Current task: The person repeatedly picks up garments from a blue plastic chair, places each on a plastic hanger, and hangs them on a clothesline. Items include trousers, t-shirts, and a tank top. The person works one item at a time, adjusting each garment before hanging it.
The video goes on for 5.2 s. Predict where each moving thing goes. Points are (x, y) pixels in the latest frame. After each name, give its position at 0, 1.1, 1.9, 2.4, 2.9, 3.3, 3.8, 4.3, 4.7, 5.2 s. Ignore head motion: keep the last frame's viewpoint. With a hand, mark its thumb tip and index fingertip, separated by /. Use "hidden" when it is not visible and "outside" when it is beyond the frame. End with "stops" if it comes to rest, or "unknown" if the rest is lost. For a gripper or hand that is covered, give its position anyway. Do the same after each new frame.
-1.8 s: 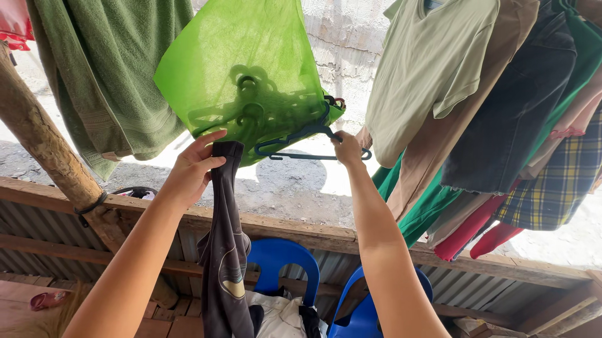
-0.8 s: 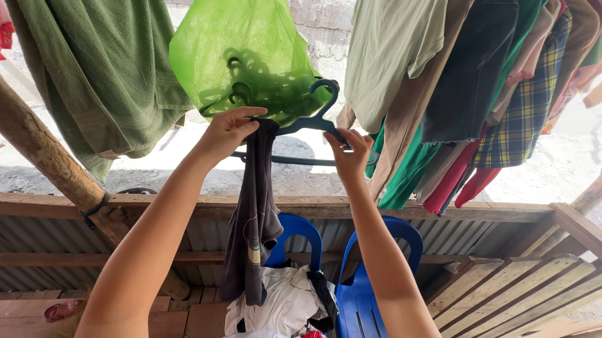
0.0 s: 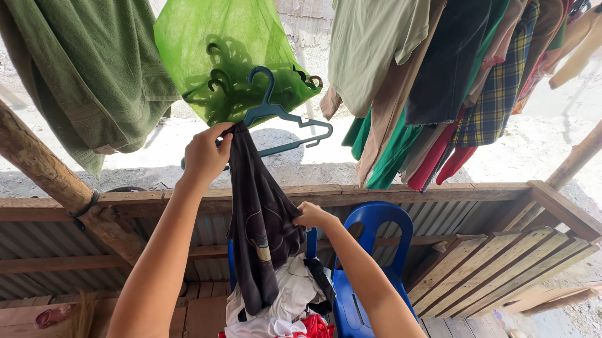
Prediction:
dark printed tank top: (262, 223) (273, 217) (274, 220) (284, 221) (288, 226) (284, 222) (278, 209) (287, 202) (316, 173) (352, 121)
teal plastic hanger: (266, 124) (275, 129) (284, 134) (287, 132) (293, 138) (289, 127) (296, 106) (314, 79) (370, 15) outside
left hand: (231, 136)/(231, 126) (236, 137)/(239, 126) (240, 139)/(243, 129) (249, 137)/(252, 137) (247, 150)/(250, 153) (252, 140)/(256, 142) (249, 120)/(244, 112) (258, 124)/(232, 83) (298, 150)/(302, 144) (314, 118)/(304, 104)
right hand: (294, 222)/(294, 219) (313, 126)/(309, 114) (336, 136)/(333, 132) (345, 133)/(343, 128) (351, 134)/(350, 128) (347, 127)/(347, 122) (349, 124)/(349, 116) (386, 97)/(382, 97) (452, 42)/(444, 39) outside

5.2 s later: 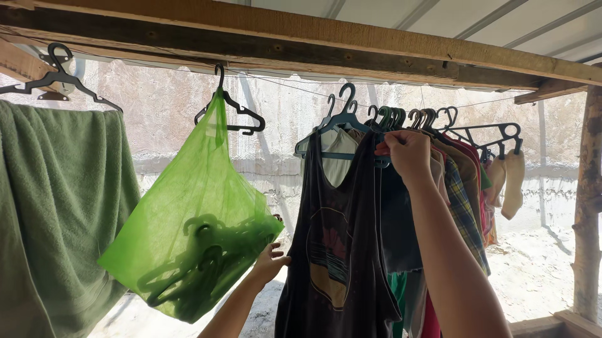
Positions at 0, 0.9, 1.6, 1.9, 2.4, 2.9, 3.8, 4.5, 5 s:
dark printed tank top: (334, 249) (309, 217) (305, 234) stops
teal plastic hanger: (344, 130) (323, 121) (310, 122) stops
green bag of hangers: (198, 230) (218, 214) (127, 266) stops
left hand: (289, 259)/(279, 244) (264, 236)/(256, 223) (203, 331)/(194, 311) outside outside outside outside (217, 325)/(228, 325) outside
right hand: (387, 134)/(382, 136) (332, 130)/(333, 129) (326, 301)/(329, 283) outside outside outside (276, 328)/(275, 335) outside (276, 306)/(263, 314)

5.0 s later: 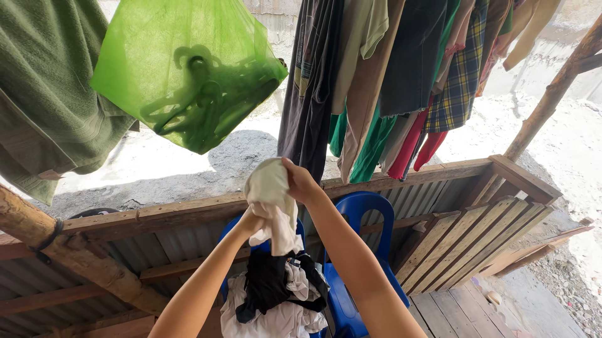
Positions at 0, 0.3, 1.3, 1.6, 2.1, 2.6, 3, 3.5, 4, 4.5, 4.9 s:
white t-shirt with green lettering: (272, 202) (265, 235) (266, 223) (274, 211) (249, 218) (209, 224) (226, 220) (232, 230) (230, 235) (243, 217) (253, 235)
black plastic hanger: hidden hidden hidden hidden hidden (265, 74) (272, 32) (294, 43) (265, 148) (265, 138) (266, 141)
green bag of hangers: (188, 73) (188, 73) (188, 73) (188, 73) (188, 73) (221, 35) (225, 54) stops
left hand: (281, 215)/(268, 198) (264, 187)/(262, 186) (197, 178)/(190, 180) (208, 144)/(215, 148) (218, 158)/(220, 163) (207, 173)/(206, 181) (212, 168)/(210, 176) (209, 159)/(203, 163) (211, 148)/(205, 152) (233, 147)/(222, 142) (240, 160)/(229, 160)
right hand: (285, 157)/(273, 163) (280, 178)/(283, 163) (299, 169)/(312, 171) (311, 134)/(317, 146) (291, 142)/(288, 140) (266, 81)/(271, 84) (290, 16)/(287, 23) (391, 59)/(381, 62) (345, 158)/(336, 159) (341, 148)/(331, 147) (270, 213)/(264, 209)

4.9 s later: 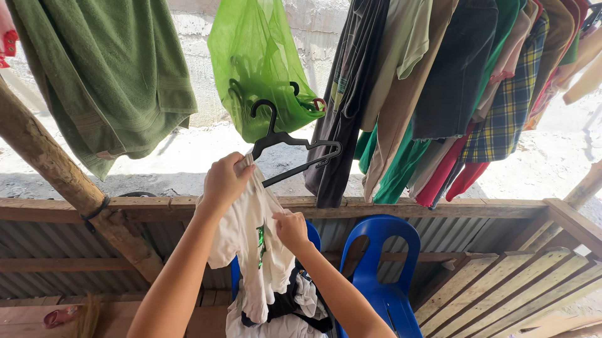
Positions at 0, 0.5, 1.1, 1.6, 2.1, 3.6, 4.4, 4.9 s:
white t-shirt with green lettering: (252, 239) (262, 248) (258, 249) (260, 251) (263, 247) (406, 151) (344, 56) hidden
black plastic hanger: (280, 152) (260, 195) (253, 188) (255, 187) (260, 190) (407, 25) outside hidden
left hand: (253, 166)/(244, 165) (222, 211)/(220, 202) (223, 204)/(221, 197) (220, 204)/(221, 189) (230, 204)/(224, 198) (282, 119)/(280, 105) (262, 130)/(255, 111) (247, 150)/(240, 132)
right hand: (279, 221)/(273, 216) (321, 192)/(317, 189) (281, 193)/(276, 178) (285, 187)/(286, 178) (293, 188)/(298, 182) (507, 16)/outside outside unknown

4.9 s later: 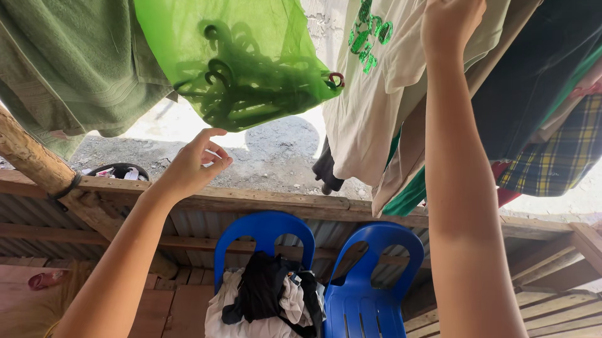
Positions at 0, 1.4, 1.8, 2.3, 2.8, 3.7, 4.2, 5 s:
red and white t-shirt with a badge: hidden outside hidden hidden hidden (272, 293) (273, 284) (292, 215)
red and white garment: hidden outside hidden hidden hidden (252, 262) (259, 312) (269, 292)
left hand: (230, 163)/(224, 136) (206, 288)/(212, 256) (240, 306)/(247, 281) (262, 289)/(268, 269) (256, 290)/(258, 271) (266, 281)/(258, 247) (272, 250)/(272, 250) (284, 169)/(288, 173)

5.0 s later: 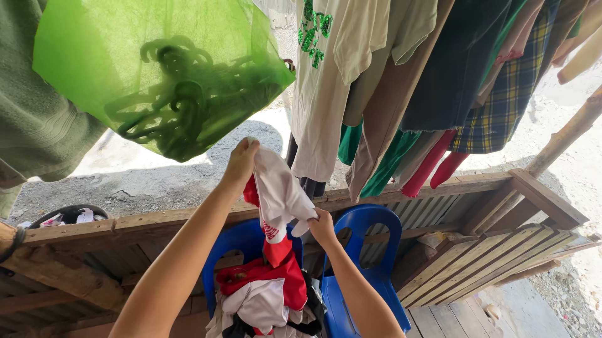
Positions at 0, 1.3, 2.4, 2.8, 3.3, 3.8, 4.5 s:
red and white t-shirt with a badge: (277, 197) (261, 256) (177, 278) (199, 259) (197, 226) (170, 250) (252, 256)
black plastic hanger: hidden hidden (264, 80) outside (304, 97) (242, 134) (301, 138)
green bag of hangers: (165, 75) (165, 75) (197, 46) (213, 20) stops
left hand: (257, 142)/(262, 147) (233, 194)/(236, 184) (170, 161)/(178, 166) (179, 155)/(179, 160) (169, 120)/(168, 129) (195, 106)/(184, 112) (249, 155)/(230, 136)
right hand: (305, 220)/(302, 218) (235, 187)/(227, 181) (265, 76)/(263, 72) outside (397, 122)/(384, 131) (326, 156)/(313, 163) (305, 191)/(299, 186)

